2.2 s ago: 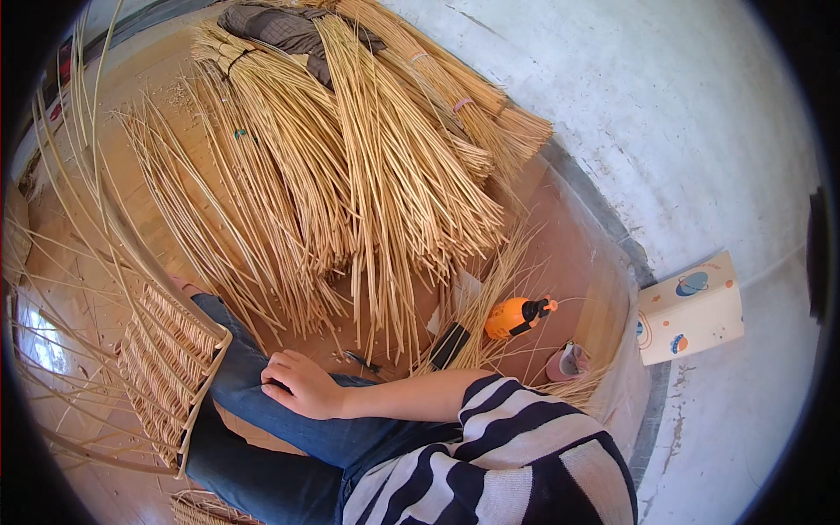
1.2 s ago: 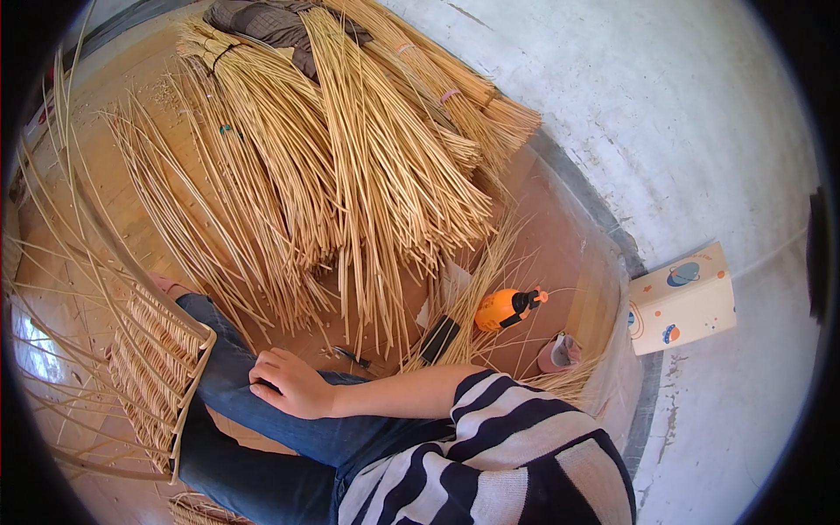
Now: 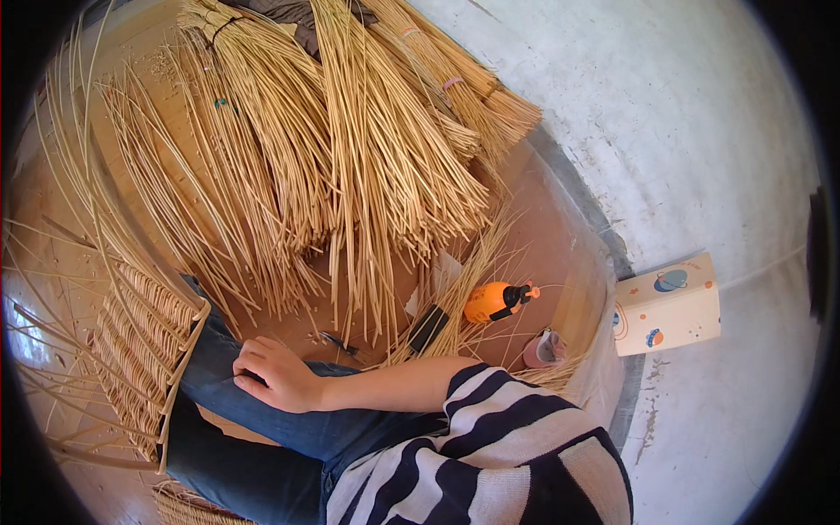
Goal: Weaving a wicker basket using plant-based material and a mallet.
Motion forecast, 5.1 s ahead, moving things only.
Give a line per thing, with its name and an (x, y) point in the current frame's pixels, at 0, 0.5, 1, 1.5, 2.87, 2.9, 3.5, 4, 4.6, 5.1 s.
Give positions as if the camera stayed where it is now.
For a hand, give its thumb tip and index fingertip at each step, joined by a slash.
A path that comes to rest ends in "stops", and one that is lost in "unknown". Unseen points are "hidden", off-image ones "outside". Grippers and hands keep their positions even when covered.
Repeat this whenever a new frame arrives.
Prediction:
pair of long wicker rods: hidden hidden hidden hidden hidden hidden hidden (247, 193) (393, 111) (234, 243)
right hand: (241, 381)/(244, 375) (240, 384)/(242, 377) (242, 380)/(245, 374) (251, 350)/(251, 348) (275, 250)/(272, 243) (275, 248)/(272, 239) (258, 229)/(259, 218) (254, 198)/(250, 200) (356, 210)/(338, 223) (245, 255)/(230, 254)

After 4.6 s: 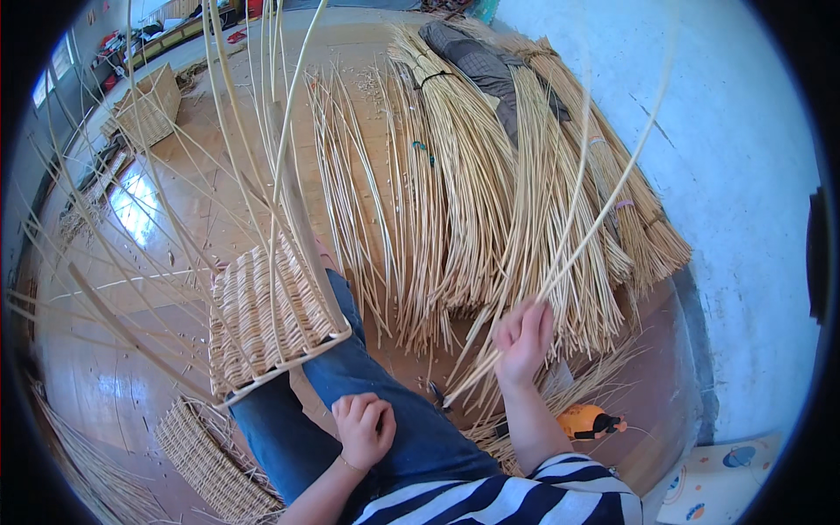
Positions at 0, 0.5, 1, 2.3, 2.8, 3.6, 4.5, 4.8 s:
pair of long wicker rods: (584, 230) (418, 277) (397, 320) (385, 283) (343, 265) (323, 258) stops
left hand: (387, 411)/(387, 407) (431, 388)/(430, 368) (412, 380)/(428, 368) (390, 365)/(401, 377) (341, 390)/(354, 402) (341, 387)/(356, 401) (340, 383)/(355, 394) (339, 384)/(355, 394)
right hand: (529, 298)/(511, 302) (422, 291)/(408, 284) (388, 291)/(384, 300) (393, 304)/(379, 310) (419, 290)/(426, 286) (411, 280)/(423, 287) (425, 273)/(423, 278) (429, 274)/(424, 276)

